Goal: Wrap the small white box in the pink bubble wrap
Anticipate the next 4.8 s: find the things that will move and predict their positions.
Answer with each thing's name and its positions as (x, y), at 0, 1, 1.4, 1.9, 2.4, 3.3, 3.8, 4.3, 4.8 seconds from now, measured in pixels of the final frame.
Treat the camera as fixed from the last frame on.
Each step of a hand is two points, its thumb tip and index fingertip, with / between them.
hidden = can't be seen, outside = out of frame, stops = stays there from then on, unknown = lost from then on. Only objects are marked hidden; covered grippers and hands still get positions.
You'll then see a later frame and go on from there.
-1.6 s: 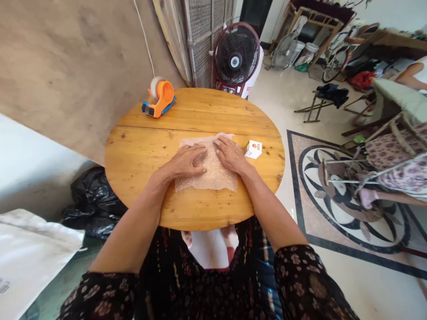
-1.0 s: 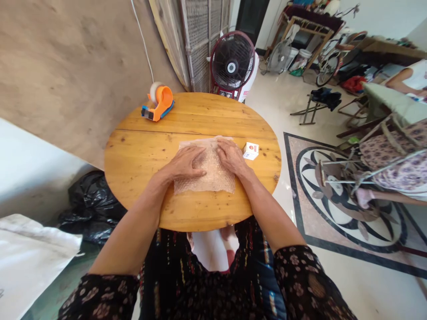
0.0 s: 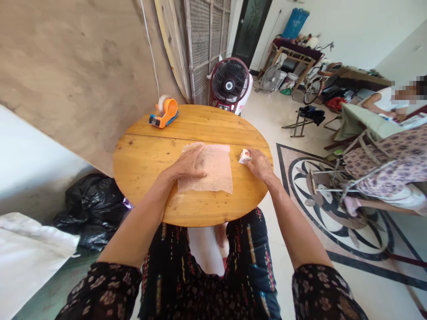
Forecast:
small white box: (245, 156) (209, 158) stops
pink bubble wrap sheet: (206, 168) (206, 168) (206, 168) (206, 168) (206, 166) (207, 163) (209, 164) (209, 163) (208, 158)
left hand: (206, 175)/(205, 146) (205, 174)/(205, 147) (205, 175)/(207, 147) (205, 175)/(207, 147) (206, 174)/(209, 147) (207, 166)/(207, 143) (210, 182)/(210, 167) (209, 179)/(208, 176) (204, 157)/(203, 158)
right hand: (247, 162)/(248, 149) (210, 165)/(205, 151) (210, 168)/(206, 153) (209, 168)/(205, 152) (208, 167)/(210, 145) (214, 157)/(211, 141) (217, 153)/(214, 138) (217, 151)/(214, 137) (218, 155)/(212, 145)

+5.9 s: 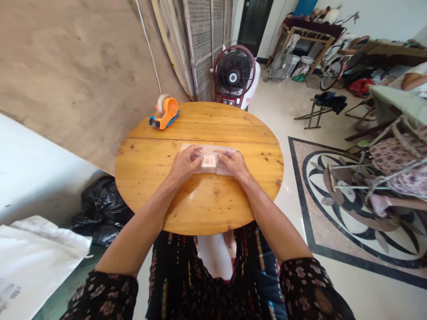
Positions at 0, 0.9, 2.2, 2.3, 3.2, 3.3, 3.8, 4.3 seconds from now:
small white box: (209, 162) (208, 162) (205, 163) (206, 162) (207, 162) (206, 162) (204, 173) (202, 178)
pink bubble wrap sheet: (209, 160) (207, 159) (204, 162) (205, 161) (206, 161) (205, 160) (202, 168) (201, 172)
left hand: (201, 159)/(203, 149) (201, 158)/(203, 150) (193, 160)/(182, 145) (194, 160)/(179, 144) (199, 162)/(195, 162) (198, 161)/(195, 161) (200, 172)/(197, 172) (197, 174)/(192, 175)
right hand: (219, 156)/(214, 154) (214, 160)/(212, 158) (207, 165)/(209, 156) (208, 165)/(209, 156) (209, 163)/(209, 158) (208, 164)/(209, 158) (205, 177)/(206, 171) (202, 184)/(203, 177)

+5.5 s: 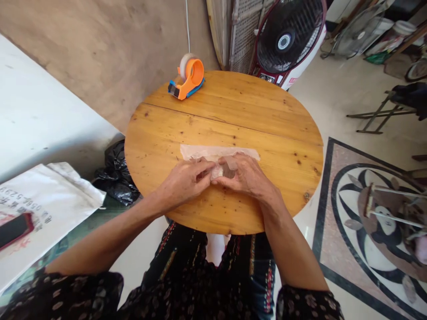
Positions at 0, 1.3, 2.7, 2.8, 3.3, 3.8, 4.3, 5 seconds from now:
pink bubble wrap sheet: (218, 163) (224, 167) (224, 164) (224, 164) (226, 166) (225, 163) (225, 161) (221, 162)
right hand: (214, 179)/(217, 170) (242, 176)/(248, 168) (235, 173)/(244, 184) (236, 172)/(243, 183) (232, 176)/(235, 184) (236, 172)/(238, 181) (233, 171)/(234, 174) (225, 169)/(223, 164)

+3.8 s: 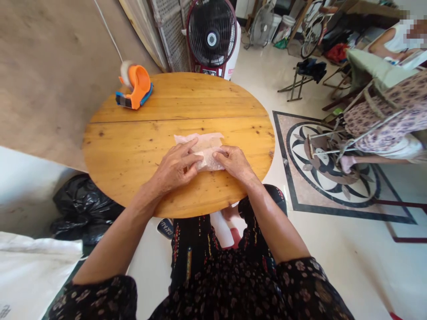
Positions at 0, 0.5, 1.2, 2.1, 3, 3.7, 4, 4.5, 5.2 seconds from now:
pink bubble wrap sheet: (204, 150) (203, 149) (200, 150) (193, 147) (189, 142) (192, 144) (191, 145) (191, 145) (199, 142)
left hand: (194, 164)/(203, 162) (195, 164)/(202, 161) (194, 164)/(204, 159) (193, 164)/(195, 157) (193, 165)/(192, 158) (202, 158)/(193, 167) (199, 160)/(195, 166) (194, 161)/(193, 166) (196, 161)/(196, 164)
right hand: (215, 154)/(220, 161) (213, 155)/(215, 157) (206, 153)/(202, 151) (202, 154)/(199, 136) (201, 167)/(195, 145) (212, 162)/(201, 134) (212, 158)/(196, 132) (196, 135)/(188, 126) (209, 125)/(202, 125)

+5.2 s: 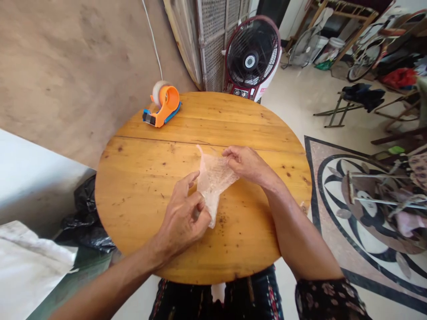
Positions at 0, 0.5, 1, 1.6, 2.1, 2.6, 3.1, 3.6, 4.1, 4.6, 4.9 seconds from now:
right hand: (230, 161)/(221, 159) (226, 158)/(226, 165) (228, 158)/(230, 165) (230, 160)/(235, 166) (231, 160)/(231, 162) (225, 169)/(214, 156) (224, 170)/(208, 168) (217, 171)/(208, 155) (226, 163)/(221, 155) (222, 158)/(217, 152) (220, 162)/(219, 153)

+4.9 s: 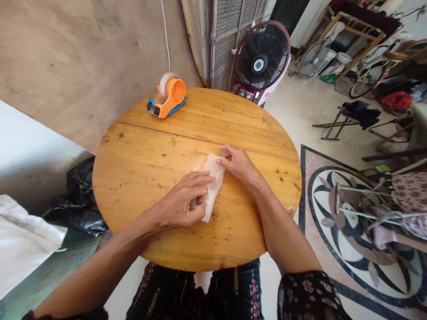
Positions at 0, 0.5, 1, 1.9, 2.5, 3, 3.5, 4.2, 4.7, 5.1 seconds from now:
pink bubble wrap sheet: (211, 183) (213, 182) (212, 182) (206, 184) (200, 194) (194, 205) (191, 207) (196, 212) (197, 207) (195, 209)
left hand: (198, 206)/(198, 208) (202, 202)/(201, 207) (202, 201)/(201, 207) (199, 206)/(198, 209) (199, 201)/(197, 204) (196, 201)/(195, 204) (185, 218)/(189, 190) (182, 212)/(194, 211) (182, 206)/(199, 199) (184, 213)/(197, 204)
right hand: (218, 160)/(218, 151) (221, 159)/(218, 151) (221, 158)/(218, 152) (210, 163)/(205, 151) (208, 190)/(199, 171) (199, 217)/(190, 192) (201, 219)/(190, 191) (201, 224)/(189, 209) (205, 223)/(191, 216) (205, 226)/(192, 215)

